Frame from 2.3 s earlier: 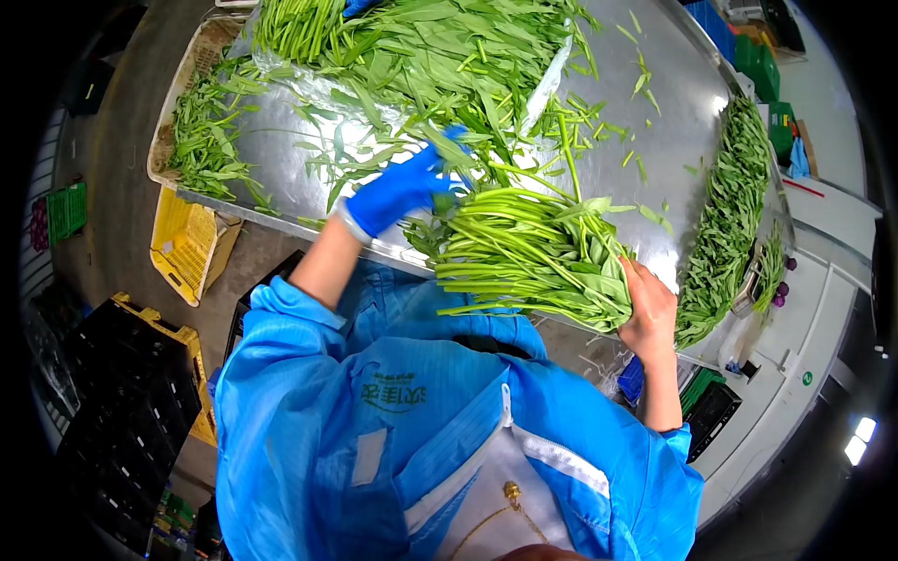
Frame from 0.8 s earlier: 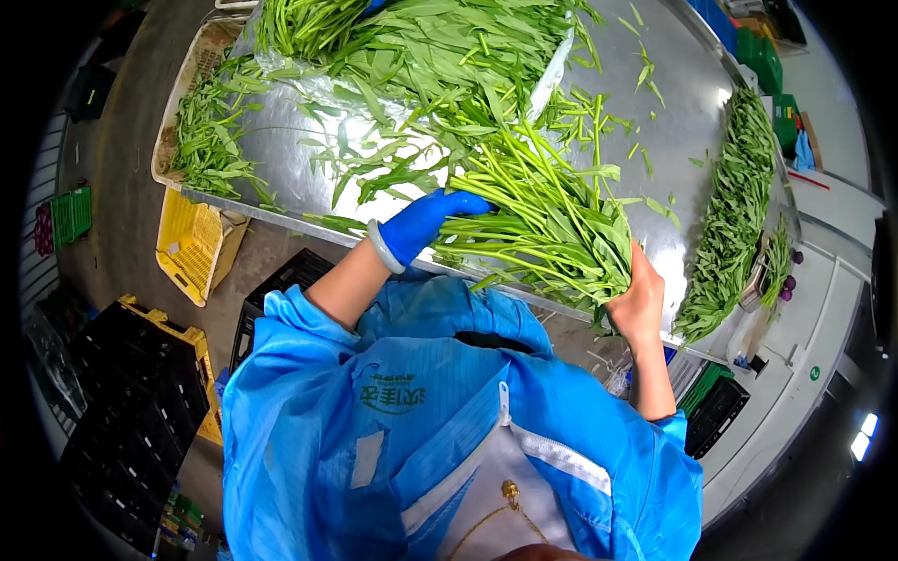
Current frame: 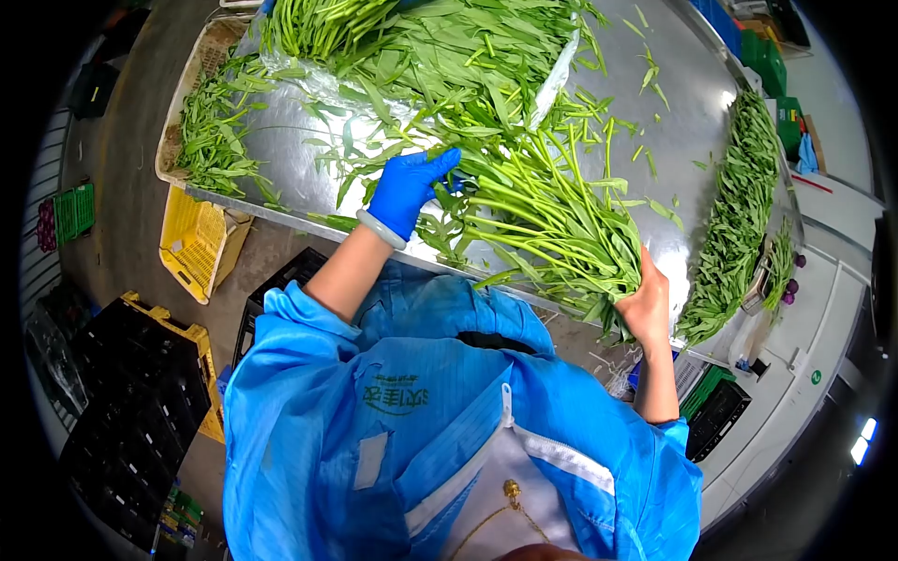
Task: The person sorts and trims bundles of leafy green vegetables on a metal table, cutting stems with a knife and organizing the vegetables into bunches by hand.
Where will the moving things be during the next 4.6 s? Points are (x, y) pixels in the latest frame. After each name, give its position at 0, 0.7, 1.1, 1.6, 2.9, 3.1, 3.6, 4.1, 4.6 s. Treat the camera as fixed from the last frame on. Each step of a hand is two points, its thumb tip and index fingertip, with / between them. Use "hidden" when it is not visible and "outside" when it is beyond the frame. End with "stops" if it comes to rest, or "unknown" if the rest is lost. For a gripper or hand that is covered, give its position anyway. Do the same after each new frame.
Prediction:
bunch of water spinach: (561, 231) (562, 241) (572, 245) (575, 246) (577, 237) (571, 238) (570, 234) (562, 242) (567, 242)
left hand: (455, 157)/(462, 161) (485, 212)/(499, 187) (412, 115)/(419, 107) (420, 121)/(424, 109) (492, 206)/(494, 195) (508, 206)/(515, 197) (484, 179)/(481, 181) (416, 113)/(422, 118) (512, 207)/(513, 202)
right hand: (613, 285)/(627, 238) (599, 295)/(611, 245) (606, 310)/(607, 265) (607, 309)/(609, 264) (602, 299)/(601, 261) (597, 297)/(597, 259) (595, 295)/(595, 254) (582, 305)/(584, 272) (585, 302)/(586, 266)

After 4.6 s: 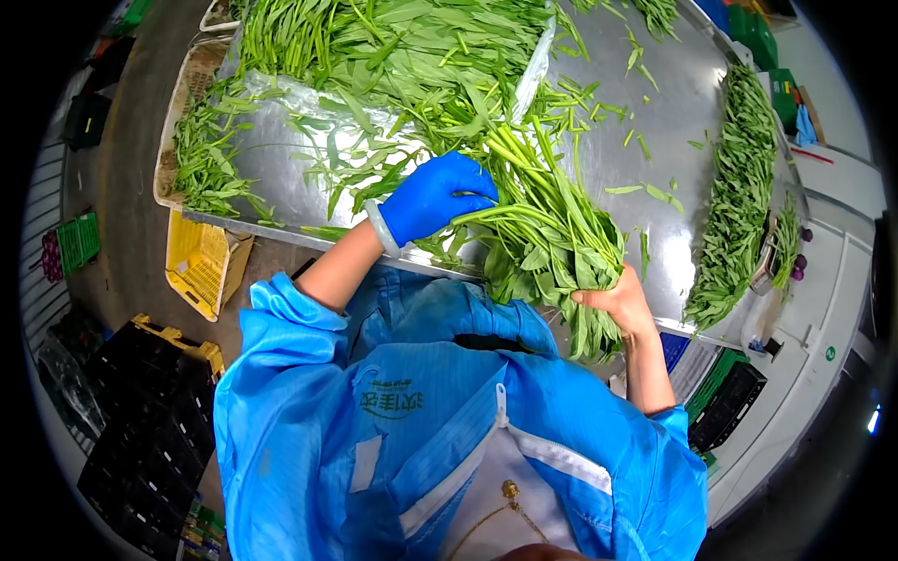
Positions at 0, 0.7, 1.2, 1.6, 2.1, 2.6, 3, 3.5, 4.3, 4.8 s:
bunch of water spinach: (554, 236) (548, 230) (615, 214) (586, 202) (501, 195) (551, 242) (616, 272) (591, 332) (695, 214) (659, 208)
left hand: (491, 206)/(491, 200) (490, 171)/(488, 160) (406, 143)/(399, 145) (496, 193)/(529, 162) (494, 168)/(512, 131) (550, 175)/(577, 163) (623, 212)/(651, 183) (586, 290)/(582, 271) (661, 267)/(653, 258) (642, 221)/(644, 235)
right hand: (577, 296)/(577, 259) (580, 297)/(579, 252) (635, 274)/(639, 236) (599, 273)/(607, 231) (517, 296)/(539, 247) (616, 287)/(634, 248) (669, 314)/(680, 285) (661, 303)/(659, 293) (685, 260)/(681, 254) (666, 255)/(654, 248)

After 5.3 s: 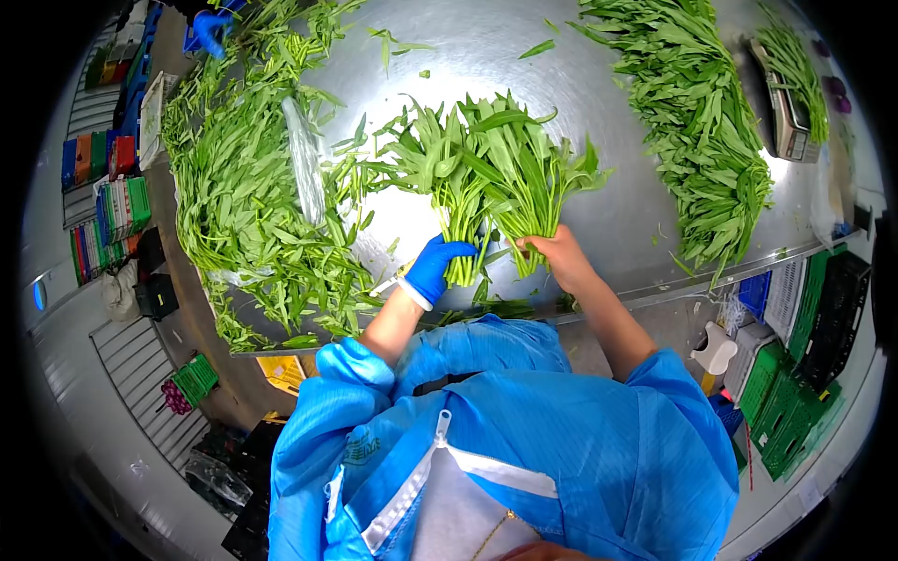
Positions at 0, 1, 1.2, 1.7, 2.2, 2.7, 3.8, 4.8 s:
bunch of water spinach: (491, 182) (570, 130) (651, 125) (589, 117) (570, 134) (496, 172) (586, 145) (575, 149)
knife with yellowish handle: (387, 283) (387, 283) (387, 283) (387, 283) (387, 283) (387, 283) (387, 283) (408, 273)
left hand: (474, 247)/(482, 234) (457, 229)/(462, 213) (434, 216)/(443, 200) (459, 236)/(468, 214) (485, 213)/(494, 202) (498, 222)/(510, 221) (385, 155)/(369, 128) (340, 280)/(333, 257)
right hand: (522, 241)/(513, 232) (581, 214)/(581, 199) (666, 197)/(657, 170) (618, 177)/(625, 160) (532, 207)/(531, 200) (496, 261)/(493, 232) (651, 178)/(653, 153) (437, 281)/(429, 274)

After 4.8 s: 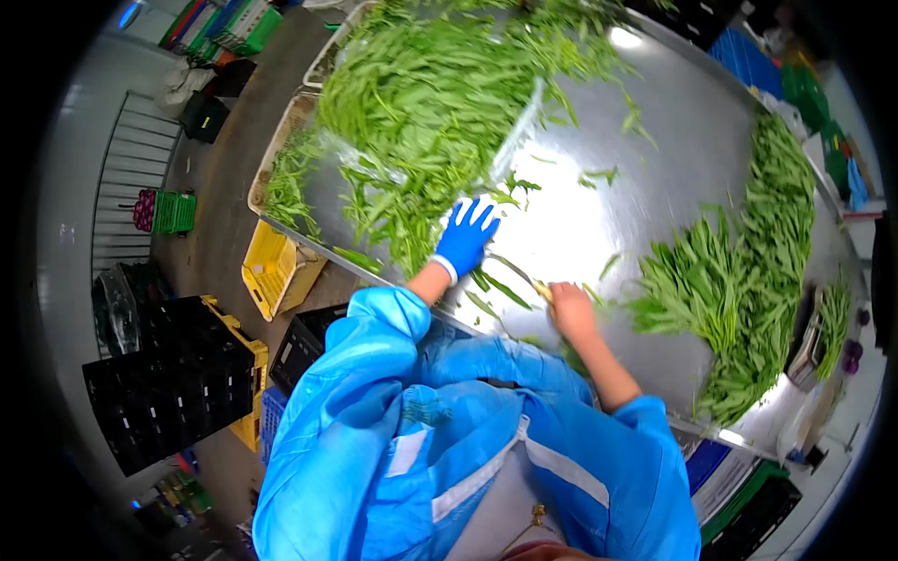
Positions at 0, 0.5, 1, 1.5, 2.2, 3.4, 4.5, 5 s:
bunch of water spinach: hidden hidden hidden (350, 80) (340, 86) (342, 167) (356, 226) (333, 221)
knife with yellowish handle: (528, 280) (528, 275) hidden hidden (551, 280) (551, 280) (387, 209) (428, 247)
left hand: (482, 241)/(499, 219) (314, 207)/(322, 185) (314, 107)/(308, 95) (334, 92)/(330, 92) (331, 106)/(342, 102) (337, 203)/(372, 179) (363, 209)/(376, 201) (338, 193)/(349, 177)
right hand: (557, 304)/(555, 294) (531, 317)/(546, 299) (370, 131)/(381, 112) (347, 106)/(371, 92) (328, 113)/(342, 107) (337, 215)/(344, 205) (393, 225)/(390, 205) (433, 271)/(438, 260)

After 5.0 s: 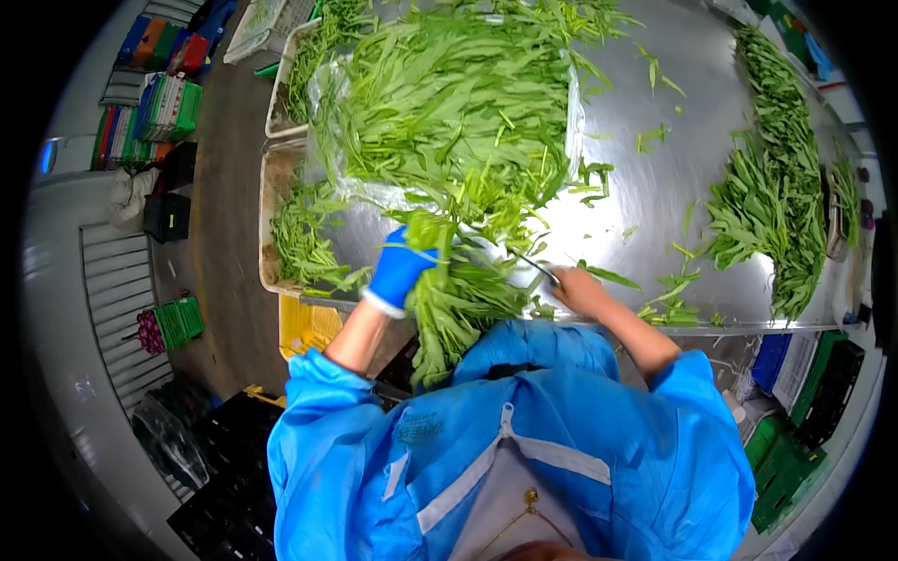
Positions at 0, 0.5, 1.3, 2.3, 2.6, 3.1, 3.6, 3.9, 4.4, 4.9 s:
bunch of water spinach: (449, 288) (496, 238) (575, 285) (551, 265) (582, 272) (574, 265) (568, 253) (563, 255) (574, 276) (578, 262)
knife with yellowish handle: (537, 268) (620, 274) hidden hidden hidden hidden hidden hidden hidden hidden
left hand: (442, 253)/(442, 228) (474, 223)/(445, 179) (535, 249)/(532, 229) (524, 252)/(519, 216) (453, 207)/(462, 207) (473, 212)/(478, 201) (476, 226)/(483, 215) (490, 219)/(490, 213) (431, 200)/(437, 184) (427, 202)/(432, 189)
right hand: (553, 291)/(552, 277) (639, 201)/(640, 177) (592, 341)/(580, 276) (605, 302)/(590, 254) (648, 325)/(636, 265) (645, 324)/(631, 263) (641, 316)/(629, 254) (640, 315)/(619, 256) (636, 324)/(628, 265) (639, 320)/(635, 256)

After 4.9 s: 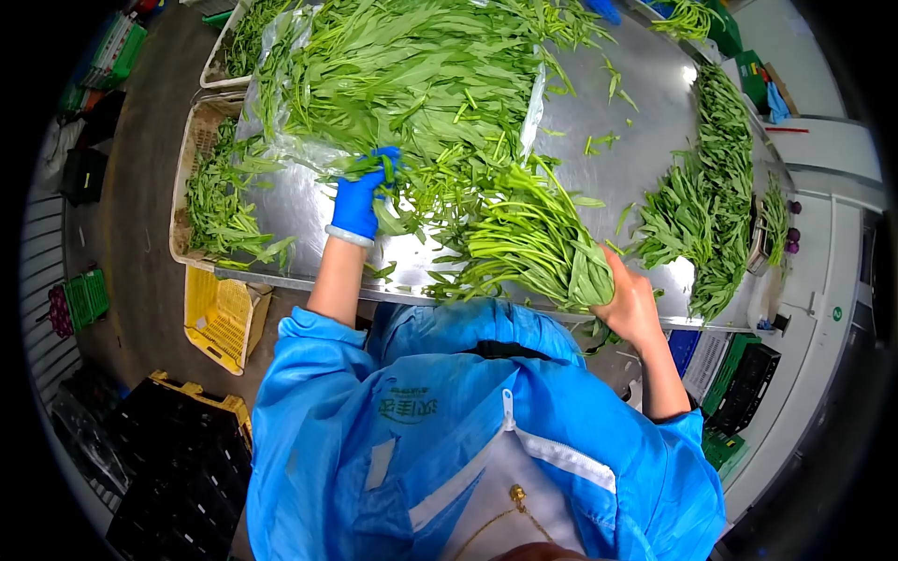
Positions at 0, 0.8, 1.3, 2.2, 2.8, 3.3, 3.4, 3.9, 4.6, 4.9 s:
bunch of water spinach: (540, 245) (519, 245) (509, 274) (507, 258) (521, 247) (543, 250) (552, 248) (559, 246) (548, 250) (550, 242)
left hand: (386, 167)/(391, 153) (453, 203)/(456, 187) (516, 244)/(513, 221) (455, 192)/(465, 172) (455, 209)/(458, 183) (409, 170)/(413, 156) (395, 166)/(397, 148) (385, 156)/(388, 142) (417, 190)/(424, 181) (426, 208)/(429, 187)
right hand: (595, 305)/(599, 245) (604, 295)/(581, 243) (590, 292)/(553, 264) (587, 304)/(571, 247) (585, 294)/(584, 240) (576, 303)/(576, 255) (579, 306)/(576, 262) (583, 297)/(576, 266) (573, 296)/(565, 271) (569, 294)/(563, 273)

